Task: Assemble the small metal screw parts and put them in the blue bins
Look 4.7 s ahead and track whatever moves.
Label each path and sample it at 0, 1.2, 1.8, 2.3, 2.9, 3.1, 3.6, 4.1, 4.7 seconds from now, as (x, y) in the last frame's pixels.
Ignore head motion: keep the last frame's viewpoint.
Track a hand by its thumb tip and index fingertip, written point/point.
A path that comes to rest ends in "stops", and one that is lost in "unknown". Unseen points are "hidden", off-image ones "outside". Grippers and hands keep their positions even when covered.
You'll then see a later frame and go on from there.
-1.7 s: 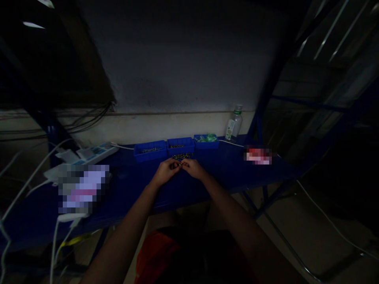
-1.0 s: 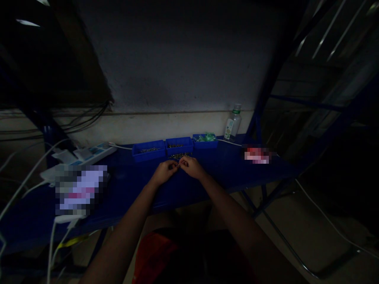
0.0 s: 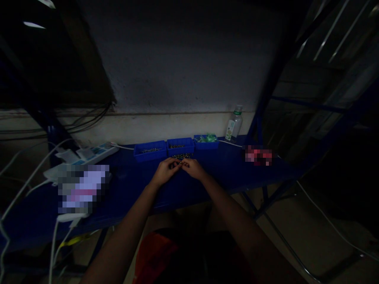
small metal screw: hidden hidden hidden (187, 161) (180, 166) stops
left hand: (181, 165)/(181, 163) (174, 143)/(169, 140) (174, 167)/(176, 166) (176, 168)/(178, 167) stops
right hand: (182, 166)/(180, 167) (190, 159)/(191, 156) (189, 159)/(188, 157) (189, 162)/(186, 159) (181, 167)/(181, 167) stops

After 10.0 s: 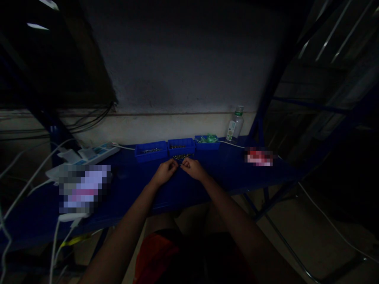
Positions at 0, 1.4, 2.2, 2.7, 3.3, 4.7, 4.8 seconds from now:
right hand: (182, 167)/(183, 165) (182, 166)/(181, 167) (181, 168)/(180, 169) (183, 167)/(182, 168) (186, 163)/(184, 163) (191, 161)/(192, 159) (191, 161)/(192, 160)

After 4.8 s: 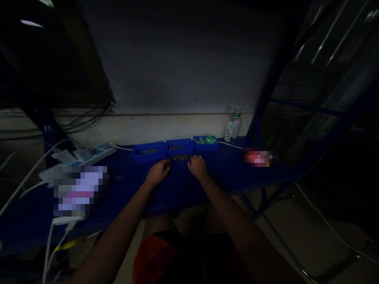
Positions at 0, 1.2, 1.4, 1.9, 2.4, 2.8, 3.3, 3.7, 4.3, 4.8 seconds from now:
left hand: (170, 167)/(172, 164) (176, 170)/(177, 169) stops
right hand: (190, 162)/(191, 161) (180, 167)/(176, 165) (179, 168)/(176, 165) (179, 167)/(179, 169) stops

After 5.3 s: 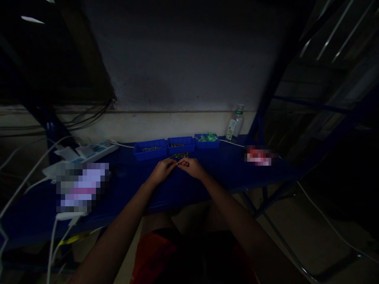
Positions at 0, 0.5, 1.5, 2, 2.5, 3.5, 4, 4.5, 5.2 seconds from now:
left hand: (178, 164)/(178, 165) (177, 165)/(178, 166) (175, 160)/(176, 161) (176, 141)/(173, 139) (176, 164)/(178, 162) (178, 165)/(179, 162) stops
right hand: (179, 166)/(179, 165) (180, 163)/(181, 165) (187, 155)/(185, 155) (183, 161)/(183, 157) (189, 160)/(187, 159) (181, 164)/(180, 166) stops

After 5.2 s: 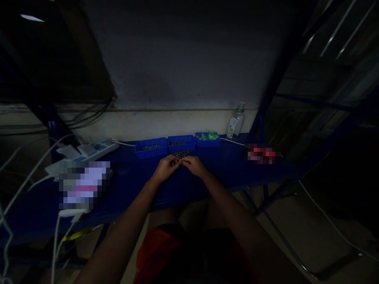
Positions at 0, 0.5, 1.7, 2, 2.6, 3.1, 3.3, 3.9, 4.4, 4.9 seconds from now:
left hand: (181, 163)/(182, 161) (182, 164)/(182, 161) (180, 163)/(181, 160) (182, 164)/(183, 161) (181, 166)/(182, 165) (174, 143)/(171, 143) (177, 143)/(172, 142) (177, 164)/(177, 164) (179, 165)/(181, 164) (177, 162)/(179, 162)
right hand: (182, 163)/(180, 163) (182, 163)/(179, 163) (183, 163)/(181, 162) (183, 164)/(180, 164) (184, 162)/(182, 162) (186, 160)/(185, 155) (185, 160)/(184, 155) (186, 160)/(186, 160) (182, 163)/(182, 164) (181, 166)/(179, 164)

